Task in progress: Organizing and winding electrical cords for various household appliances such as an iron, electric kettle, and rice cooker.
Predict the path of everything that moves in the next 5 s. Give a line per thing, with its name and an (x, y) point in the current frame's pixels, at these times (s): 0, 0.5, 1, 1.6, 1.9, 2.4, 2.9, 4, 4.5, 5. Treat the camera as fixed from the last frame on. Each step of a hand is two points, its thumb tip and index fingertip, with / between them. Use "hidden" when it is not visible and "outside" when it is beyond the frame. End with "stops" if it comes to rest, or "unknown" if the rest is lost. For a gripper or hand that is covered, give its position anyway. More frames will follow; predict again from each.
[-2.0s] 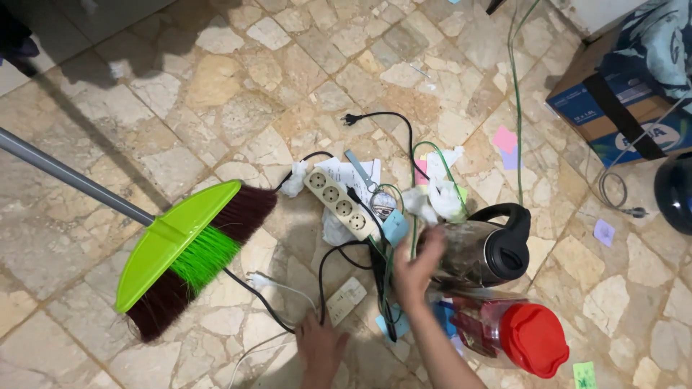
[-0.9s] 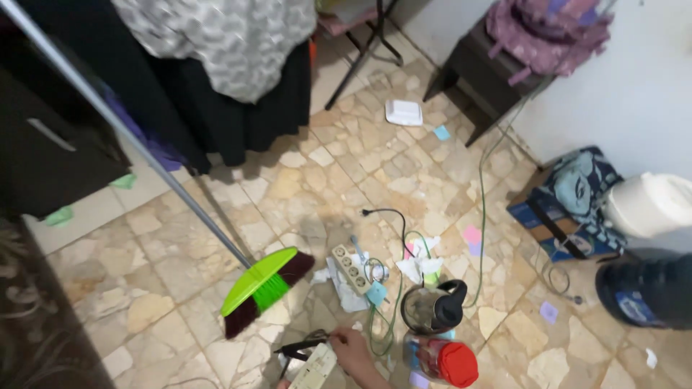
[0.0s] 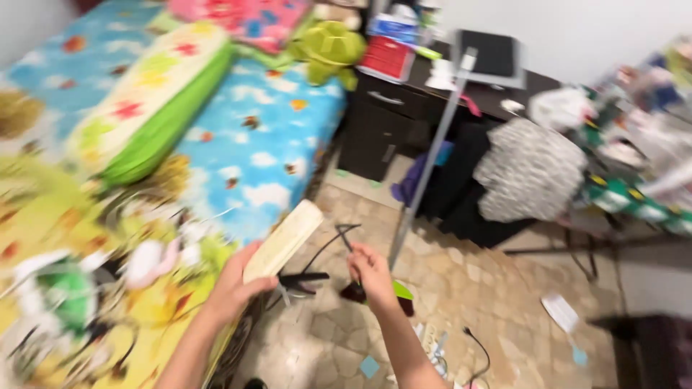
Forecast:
cream power strip with tangled black cord: (282, 244) outside (61, 298) (101, 327) (94, 318) (94, 318) hidden hidden hidden hidden
left hand: (272, 279)/(274, 253) outside (61, 326)/(27, 322) (121, 341)/(85, 338) (174, 323)/(151, 298) (309, 332)/(344, 322) outside outside outside outside
right hand: (352, 254)/(347, 244) (198, 266)/(186, 257) (136, 309)/(129, 301) (212, 318)/(210, 315) (274, 322)/(266, 311) outside outside outside outside outside

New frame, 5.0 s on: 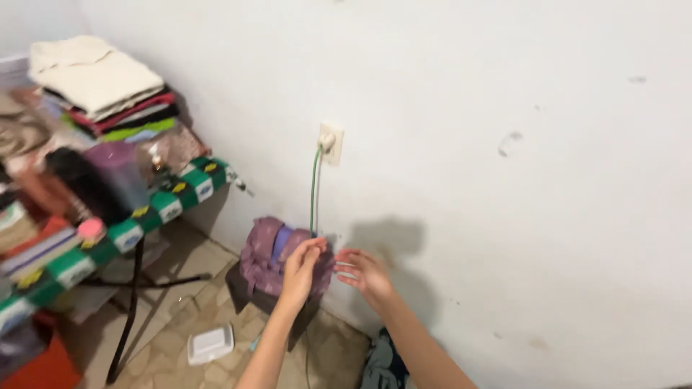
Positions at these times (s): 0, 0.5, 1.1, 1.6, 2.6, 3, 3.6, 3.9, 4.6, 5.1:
green extension cord with socket strip: (315, 194) (316, 191) (322, 199) (316, 177) outside outside outside outside outside outside
left hand: (314, 247)/(321, 238) (315, 180)/(324, 161) (309, 194)/(322, 168) (317, 206)/(324, 200) outside outside unknown
right hand: (353, 254)/(344, 251) (332, 167)/(328, 174) (336, 178)/(330, 187) (317, 183)/(309, 191) outside/(281, 380) outside outside outside outside outside

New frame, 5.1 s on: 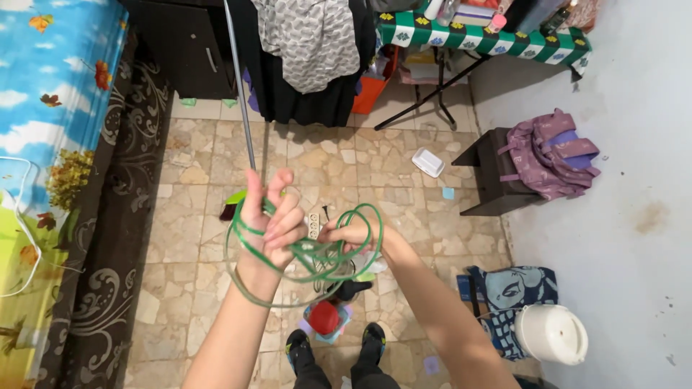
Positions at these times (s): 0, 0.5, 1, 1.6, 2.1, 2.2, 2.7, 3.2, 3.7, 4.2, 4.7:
green extension cord with socket strip: (308, 251) (350, 221) (369, 229) (333, 239) (326, 212) (330, 226) (371, 190) (267, 211) (149, 309) outside outside
left hand: (250, 170)/(287, 179) (274, 207)/(291, 197) (293, 159)/(305, 174) (327, 213)/(336, 205) (322, 189)/(347, 190) (340, 192)/(358, 194) (339, 132)/(322, 149) (177, 173)/(173, 188) (182, 244)/(193, 228) outside outside
right hand: (329, 239)/(319, 242) (374, 157)/(373, 184) (405, 199)/(421, 195) (348, 188)/(345, 190) (318, 189)/(334, 189) (314, 209)/(344, 207) (417, 179)/(409, 172) (332, 182)/(328, 189) (31, 333)/(78, 316) outside outside

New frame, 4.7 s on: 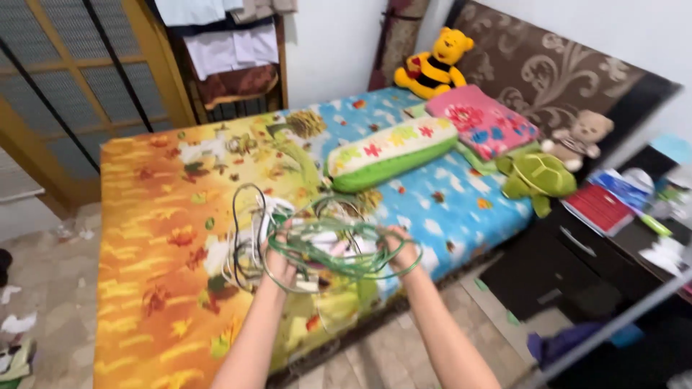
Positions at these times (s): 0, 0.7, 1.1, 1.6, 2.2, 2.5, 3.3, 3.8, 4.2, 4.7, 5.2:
green extension cord with socket strip: (337, 244) (286, 229) (297, 241) (272, 230) hidden hidden hidden hidden hidden hidden hidden
left hand: (288, 218)/(292, 222) (268, 209)/(262, 217) (258, 246)/(261, 212) (388, 286)/(402, 285) outside outside outside outside outside outside (518, 340)/(525, 343)
right hand: (379, 227)/(380, 230) (329, 283)/(327, 280) (342, 289)/(337, 286) (441, 345)/(433, 320) outside outside outside outside outside outside outside/(572, 381)

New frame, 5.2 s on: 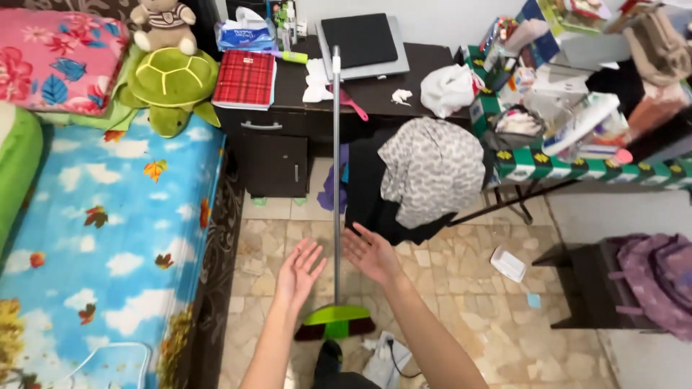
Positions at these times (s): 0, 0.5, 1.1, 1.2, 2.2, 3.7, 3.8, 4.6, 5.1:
green broom with gray handle: (336, 189) (337, 189) (350, 205) (350, 211) (490, 274) (543, 290) (538, 291) (596, 282) (648, 322)
left hand: (292, 249)/(303, 239) (305, 182)/(315, 180) (347, 205)/(351, 202) (350, 212)/(352, 205) (485, 281)/(488, 277) (563, 289)/(569, 287) (552, 294)/(557, 291) (605, 287)/(596, 286) (654, 330)/(639, 324)
right hand: (369, 235)/(355, 227) (344, 159)/(339, 156) (345, 177)/(343, 173) (343, 178)/(342, 174) (540, 249)/(536, 253) (506, 298)/(508, 296) (507, 292)/(512, 293) (646, 263)/(653, 276) outside

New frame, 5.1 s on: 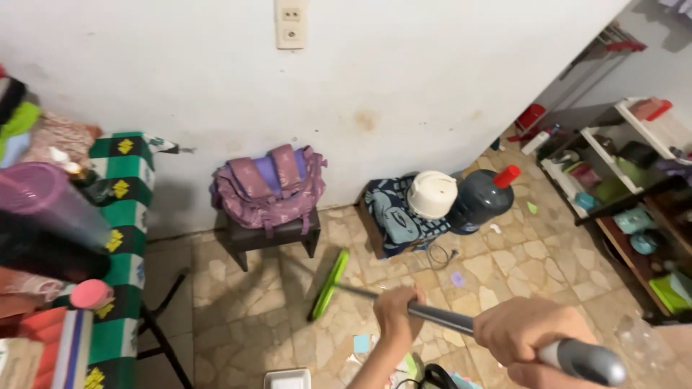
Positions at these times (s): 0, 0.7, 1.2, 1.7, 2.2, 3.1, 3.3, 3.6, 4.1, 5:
green broom with gray handle: (422, 310) (470, 263) (457, 221) (509, 233) (510, 238) (450, 220) (458, 190) (470, 158) (415, 140) (397, 122)
left hand: (417, 288)/(412, 302) (459, 266)/(456, 255) (446, 219)/(444, 216) (500, 240)/(495, 233) (495, 252)/(489, 242) (430, 236)/(425, 233) (436, 212)/(433, 208) (440, 184)/(434, 192) (397, 176)/(391, 177) (387, 161)/(381, 161)
right hand: (515, 372)/(548, 355) (542, 276)/(549, 284) (529, 226)/(539, 234) (621, 208)/(632, 218) (619, 206)/(634, 220) (513, 192)/(530, 192) (535, 136)/(550, 139) (548, 104)/(564, 109) (443, 69)/(462, 80) (409, 51)/(428, 63)

